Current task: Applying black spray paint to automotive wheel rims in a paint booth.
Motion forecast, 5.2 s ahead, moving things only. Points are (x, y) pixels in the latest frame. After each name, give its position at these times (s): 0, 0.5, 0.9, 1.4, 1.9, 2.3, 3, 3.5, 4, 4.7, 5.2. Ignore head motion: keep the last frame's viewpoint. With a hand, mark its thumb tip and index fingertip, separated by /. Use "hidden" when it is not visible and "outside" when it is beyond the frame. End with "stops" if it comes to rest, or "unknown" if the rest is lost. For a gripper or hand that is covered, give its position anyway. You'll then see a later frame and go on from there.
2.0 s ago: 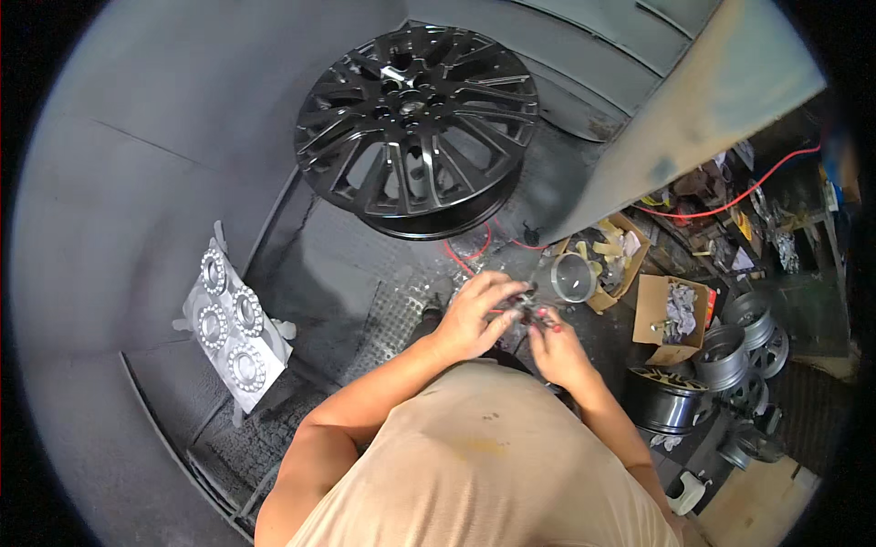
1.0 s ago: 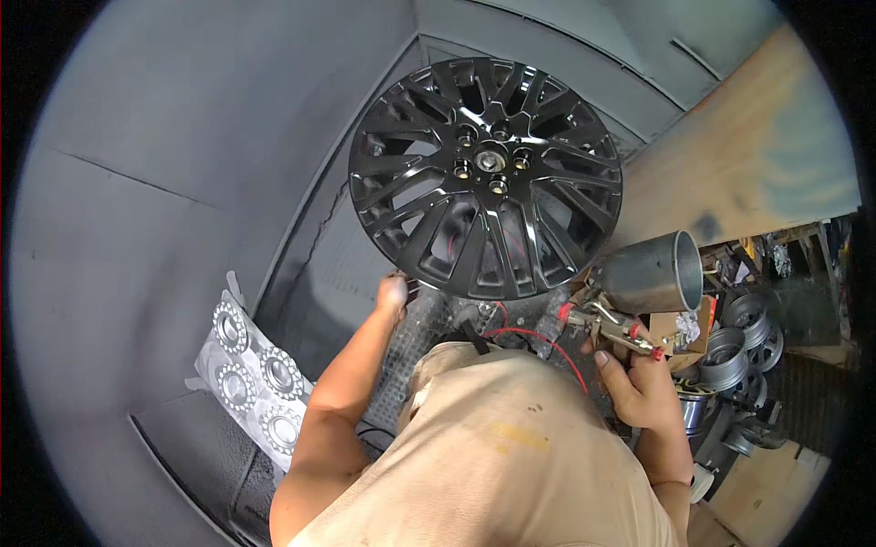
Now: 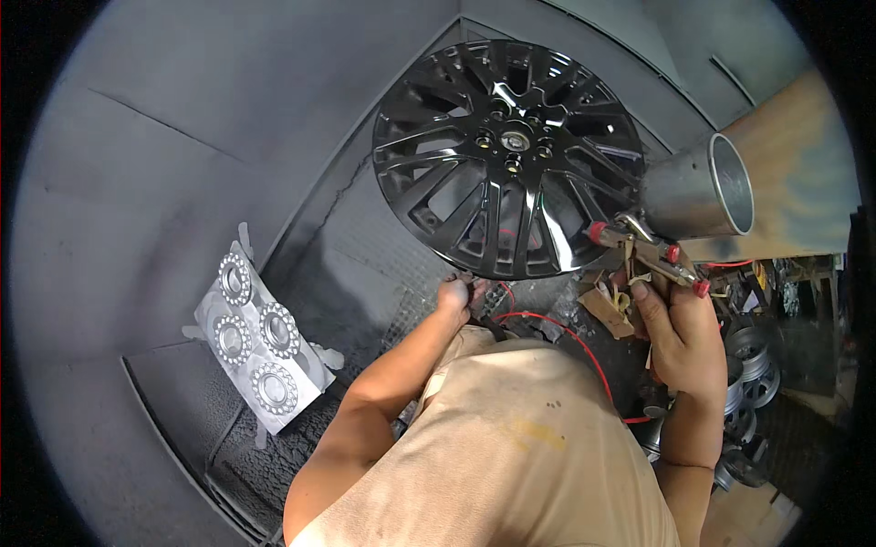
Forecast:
metal spray gun with paint cup: (654, 239) (634, 308) (694, 268) (637, 323) (673, 279) (632, 313) (626, 322) (650, 305) (668, 284) (664, 281) (636, 315)
left hand: (466, 276)/(473, 269) (451, 265)/(448, 260) (475, 275)/(477, 267) (493, 292)/(494, 286) (450, 267)/(450, 263) (479, 283)/(481, 278) (472, 277)/(477, 275) (454, 268)/(461, 266) (480, 281)/(485, 285) (488, 286)/(494, 287) (477, 281)/(481, 278)
right hand: (639, 289)/(631, 266) (625, 355)/(619, 335) (676, 317)/(676, 292) (626, 371)/(623, 355) (657, 324)/(664, 292) (623, 363)/(628, 328) (614, 373)/(623, 353) (640, 353)/(647, 318) (655, 326)/(670, 290) (652, 325)/(650, 303) (623, 366)/(629, 344)

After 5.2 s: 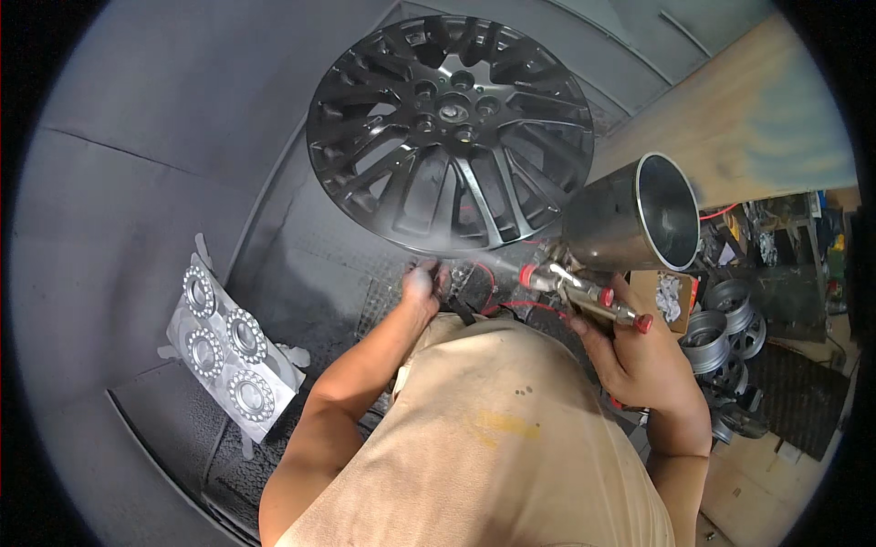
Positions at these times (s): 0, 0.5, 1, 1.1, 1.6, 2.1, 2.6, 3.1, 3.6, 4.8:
metal spray gun with paint cup: (589, 273) (595, 266) (616, 220) (611, 237) (609, 232) (574, 270) (598, 235) (612, 240) (650, 293) (686, 276)
left hand: (433, 261)/(436, 256) (413, 255)/(417, 245) (445, 261)/(448, 259) (437, 256)/(438, 257) (444, 264)/(449, 261) (428, 255)/(432, 255) (428, 256)/(432, 254) (452, 256)/(458, 253) (493, 255)/(500, 257) (472, 268)/(477, 268)
right hand: (581, 331)/(585, 305) (597, 307)/(603, 280) (605, 266)/(612, 238) (599, 285)/(603, 255) (599, 280)/(610, 244) (571, 328)/(571, 301) (591, 284)/(600, 253) (600, 289)/(606, 259) (630, 320)/(623, 311) (671, 316)/(663, 309)

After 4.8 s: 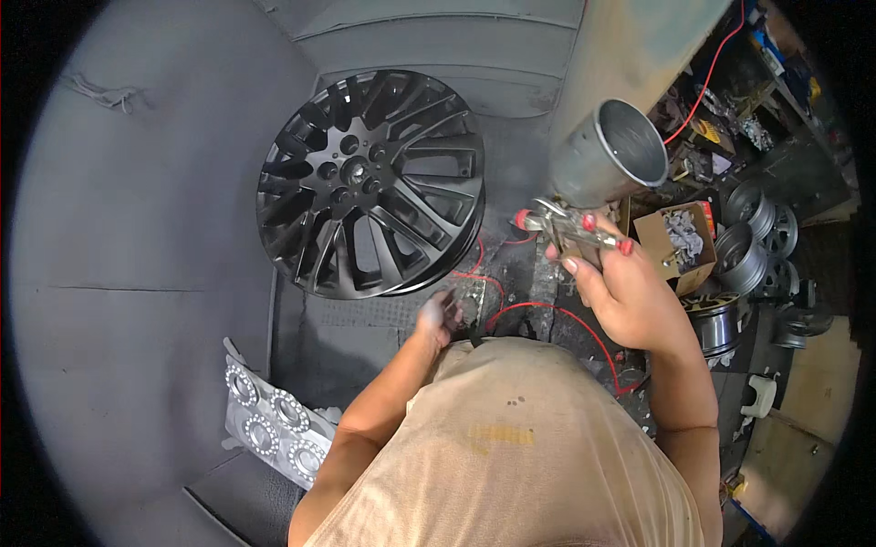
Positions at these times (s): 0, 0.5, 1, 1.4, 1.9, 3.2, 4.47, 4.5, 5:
metal spray gun with paint cup: (578, 215) (507, 161) (567, 153) (492, 142) (547, 119) (467, 152) (477, 153) (483, 155) (487, 141)
left hand: (447, 290)/(454, 289) (431, 288)/(440, 284) (432, 286)/(440, 286) (427, 289)/(436, 288) (405, 302)/(415, 296) (350, 289)/(357, 284) (386, 303)/(394, 295) (390, 302)/(399, 293) (364, 291)/(372, 290)
right hand: (576, 264)/(570, 260) (497, 204)/(504, 185) (554, 198)/(557, 185) (481, 191)/(487, 180) (539, 157)/(544, 142) (465, 192)/(475, 180) (468, 197)/(475, 180) (477, 196)/(485, 179) (481, 179)/(490, 164)

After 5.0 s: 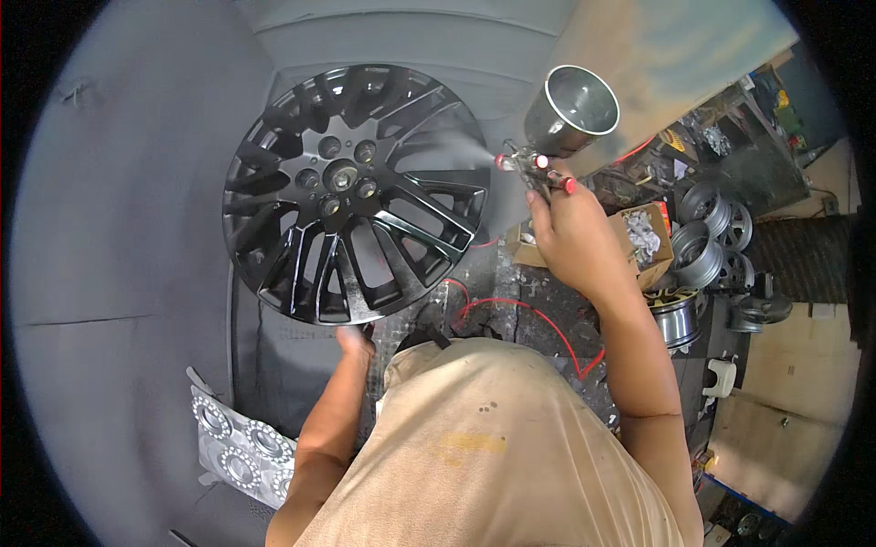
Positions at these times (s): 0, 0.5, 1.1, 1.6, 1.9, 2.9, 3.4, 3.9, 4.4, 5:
metal spray gun with paint cup: (542, 156) (544, 172) (519, 172) (579, 165) (544, 160) (522, 166) (556, 166) (495, 173) (531, 168) (535, 166)
left hand: (343, 305)/(351, 304) (330, 303)/(337, 297) (373, 314)/(382, 306) (346, 303)/(355, 299) (332, 303)/(340, 297) (331, 300)/(338, 291) (364, 311)/(374, 306) (328, 307)/(336, 296) (350, 317)/(362, 312) (345, 313)/(358, 306)
right hand: (535, 196)/(540, 180) (537, 219)/(540, 194) (516, 218)/(516, 194) (566, 203)/(572, 189) (536, 200)/(541, 187) (522, 204)/(517, 179) (547, 204)/(553, 190) (489, 220)/(487, 197) (521, 207)/(531, 193) (525, 207)/(526, 183)

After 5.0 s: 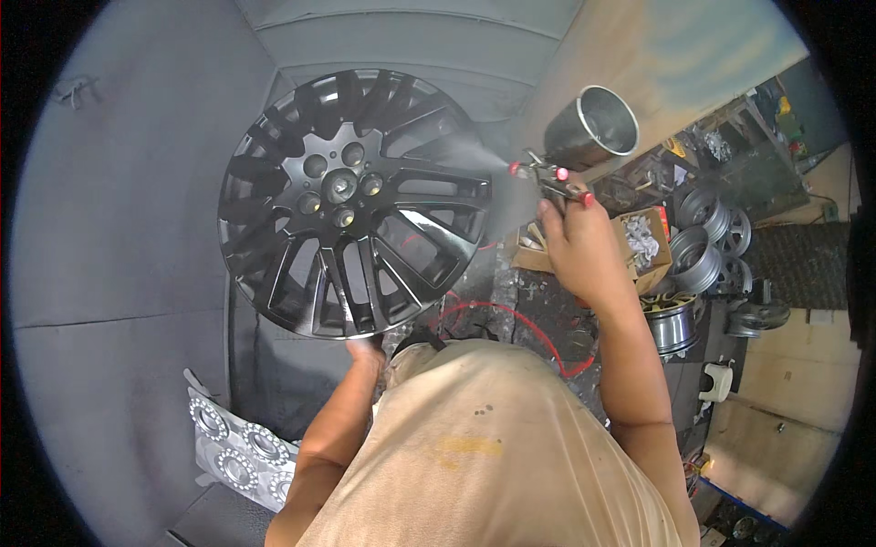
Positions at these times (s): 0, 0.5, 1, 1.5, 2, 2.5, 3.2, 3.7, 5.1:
metal spray gun with paint cup: (558, 167) (559, 175) (537, 192) (514, 297) (520, 230) (516, 271) (527, 302) (545, 251) (545, 234)
black multi-spoke wheel rim: (348, 193) (346, 193) (358, 191) (358, 194) (359, 198) (363, 198) (365, 194) (363, 198) (365, 203)
left hand: (349, 313)/(363, 306) (302, 300)/(313, 288) (377, 315)/(387, 308) (362, 311)/(363, 307) (399, 304)/(405, 302) (416, 318)/(417, 311) (404, 308)/(404, 303) (398, 313)/(398, 307) (425, 307)/(426, 309)
right hand: (549, 207)/(549, 183) (555, 216)/(556, 200) (540, 237)/(534, 206) (532, 344)/(521, 327) (530, 277)/(518, 249) (529, 322)/(519, 299) (542, 349)/(533, 334) (559, 293)/(550, 258) (551, 282)/(546, 247)

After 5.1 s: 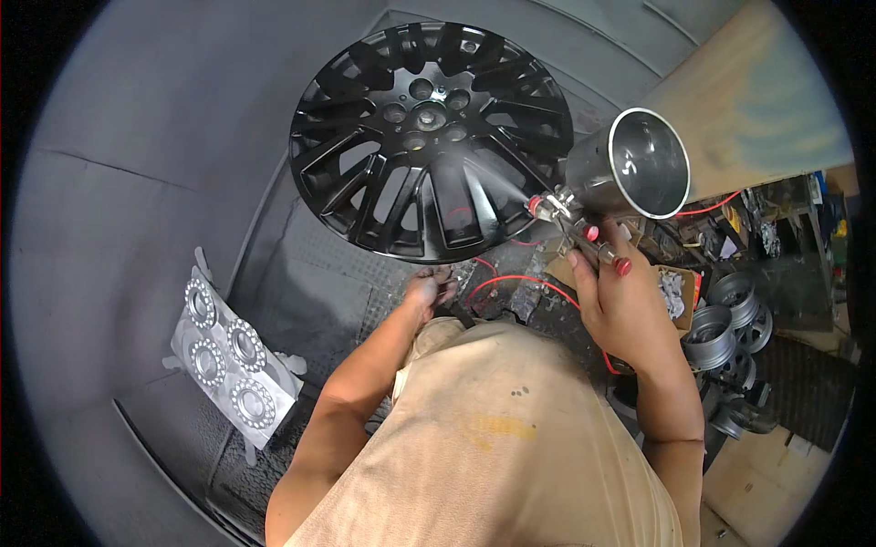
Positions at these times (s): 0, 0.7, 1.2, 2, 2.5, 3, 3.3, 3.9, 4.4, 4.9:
metal spray gun with paint cup: (583, 216) (577, 221) (562, 277) (536, 277) (567, 235) (571, 217) (552, 229) (581, 206) (541, 257) (620, 250)
left hand: (446, 269)/(446, 272) (433, 265)/(441, 266) (432, 281)/(436, 275) (417, 260)/(428, 261) (443, 266)/(445, 266) (402, 258)/(408, 254) (411, 257)/(417, 253) (472, 288)/(473, 288) (486, 355)/(483, 347) (509, 342)/(509, 329)
right hand: (574, 263)/(580, 230) (567, 274)/(571, 240) (561, 324)/(559, 306) (536, 329)/(526, 298) (566, 280)/(573, 249) (563, 267)/(566, 246) (548, 279)/(548, 252) (574, 253)/(574, 224) (549, 299)/(540, 271) (598, 281)/(596, 261)

